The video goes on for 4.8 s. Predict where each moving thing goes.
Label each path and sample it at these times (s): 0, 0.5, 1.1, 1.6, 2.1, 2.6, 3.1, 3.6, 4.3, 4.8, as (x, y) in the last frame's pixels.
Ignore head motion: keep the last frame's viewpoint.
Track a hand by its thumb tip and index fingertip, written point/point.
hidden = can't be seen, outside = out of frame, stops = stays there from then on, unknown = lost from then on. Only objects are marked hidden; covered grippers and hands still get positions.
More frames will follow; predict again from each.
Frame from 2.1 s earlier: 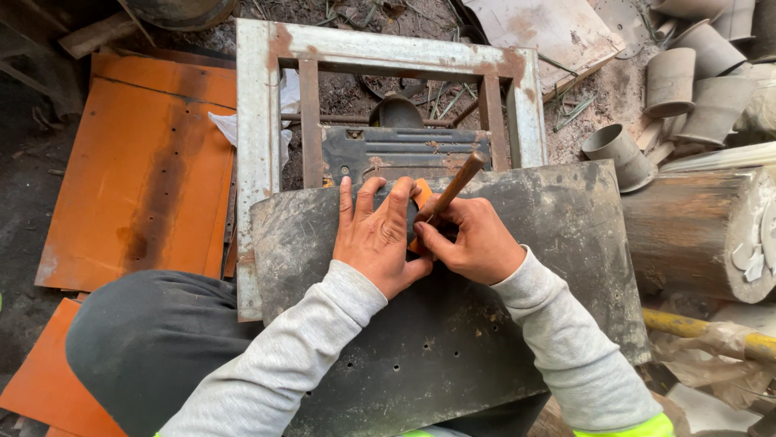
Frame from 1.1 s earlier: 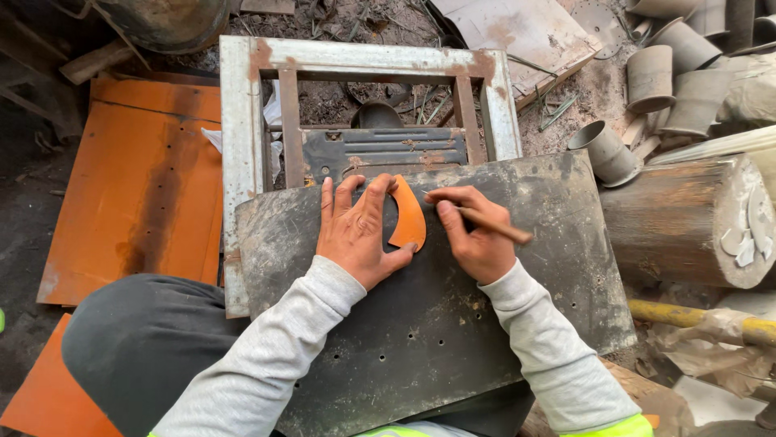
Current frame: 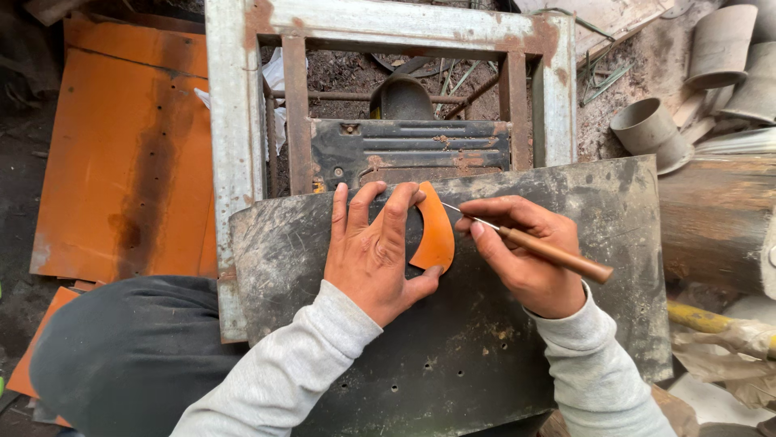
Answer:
curved orange template piece: (436, 228) (429, 218) (429, 247) (436, 236) (403, 330) (361, 279) (482, 250) (501, 251) (480, 227) (475, 219)
wooden-handled metal scriber: (531, 244) (469, 217) (458, 190) (557, 252) (553, 267) (542, 265) (521, 290) (531, 317) (496, 275) (497, 268)
left hand: (434, 270)/(412, 183) (430, 277)/(410, 190) (435, 276)/(408, 186) (431, 289)/(441, 245) (406, 382)/(403, 339) (355, 333)/(357, 294) (468, 245)/(486, 226) (460, 251)/(476, 214) (436, 169)/(460, 165) (449, 172)/(477, 169)
right hand: (478, 227)/(471, 210) (429, 244)/(427, 244) (428, 210)/(430, 205) (509, 234)/(499, 226) (508, 244)/(500, 235) (502, 242)/(492, 232) (488, 267)/(493, 245) (517, 293)/(529, 273) (467, 278)/(486, 232) (467, 272)/(484, 225)

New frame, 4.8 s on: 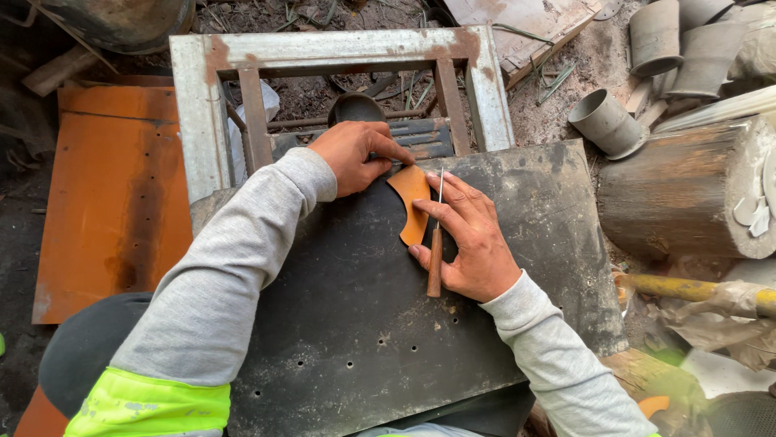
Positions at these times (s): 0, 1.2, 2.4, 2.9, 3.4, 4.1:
wooden-handled metal scriber: (436, 240) (438, 239) (438, 240) (437, 239) (437, 239) (501, 200)
left hand: (388, 165)/(413, 159) (397, 172)/(413, 157) (397, 172)/(414, 159) (396, 173)/(413, 159) (397, 173)/(413, 158) (406, 238)/(407, 191)
right hand: (412, 250)/(417, 203) (417, 246)/(417, 202) (417, 246)/(417, 202) (416, 246)/(417, 204) (417, 246)/(418, 203) (469, 185)/(456, 177)

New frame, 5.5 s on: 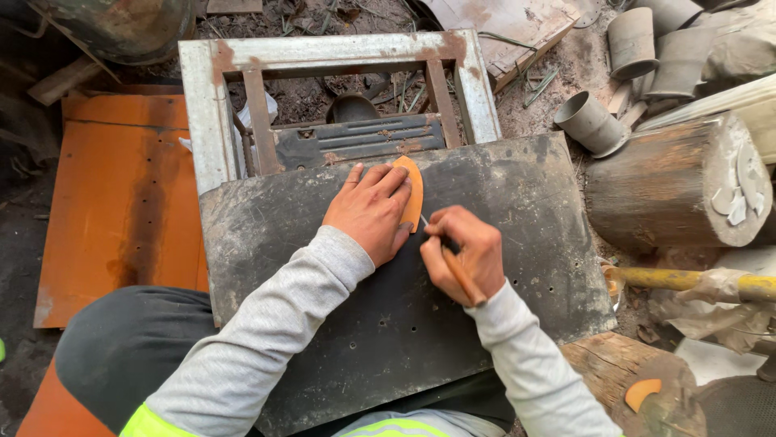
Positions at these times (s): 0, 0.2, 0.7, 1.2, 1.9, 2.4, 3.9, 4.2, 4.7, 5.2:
curved orange template piece: (415, 192) (411, 195) (411, 190) (413, 185) (386, 175) (386, 175) (410, 184) (412, 193) (410, 194) (401, 178)
wooden-handled metal scriber: (453, 263) (491, 271) (443, 275) (492, 253) (413, 108) (409, 107) (457, 215) (475, 207) (466, 171) (424, 157)
left hand: (405, 230)/(404, 183) (404, 230)/(407, 187) (402, 212)/(407, 201) (397, 214)/(411, 195) (415, 225)/(412, 209) (415, 223)/(412, 205) (412, 241)/(418, 195) (408, 230)/(405, 184) (409, 231)/(388, 163) (405, 233)/(382, 160)
right hand: (436, 235)/(435, 231) (451, 251)/(441, 245) (415, 247)/(413, 237) (460, 232)/(455, 226) (388, 146)/(391, 145) (382, 147)/(388, 150) (429, 197)/(431, 186) (450, 180)/(440, 162) (427, 187)/(425, 186) (401, 188)/(400, 183)

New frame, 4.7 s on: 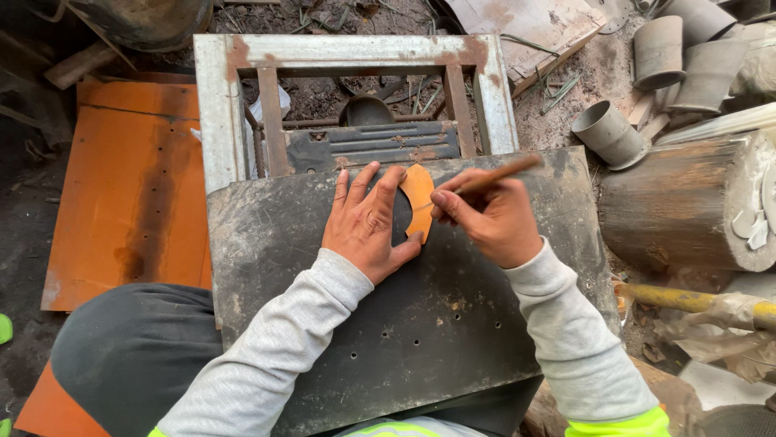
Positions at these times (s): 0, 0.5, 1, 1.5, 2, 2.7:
curved orange template piece: (421, 202) (413, 184) (414, 222) (421, 205) (428, 201) (425, 199)
wooden-handled metal scriber: (481, 182) (438, 164) (423, 168) (515, 220) (501, 268) (469, 278)
left hand: (417, 239)/(400, 168) (413, 240)/(394, 165) (416, 239)/(387, 162) (401, 217)/(438, 183) (412, 224)/(424, 211) (413, 225)/(422, 213)
right hand: (440, 196)/(438, 195) (412, 194)/(411, 189) (395, 176)/(403, 168) (484, 201)/(470, 187) (464, 253)/(460, 244) (437, 255)/(440, 249)

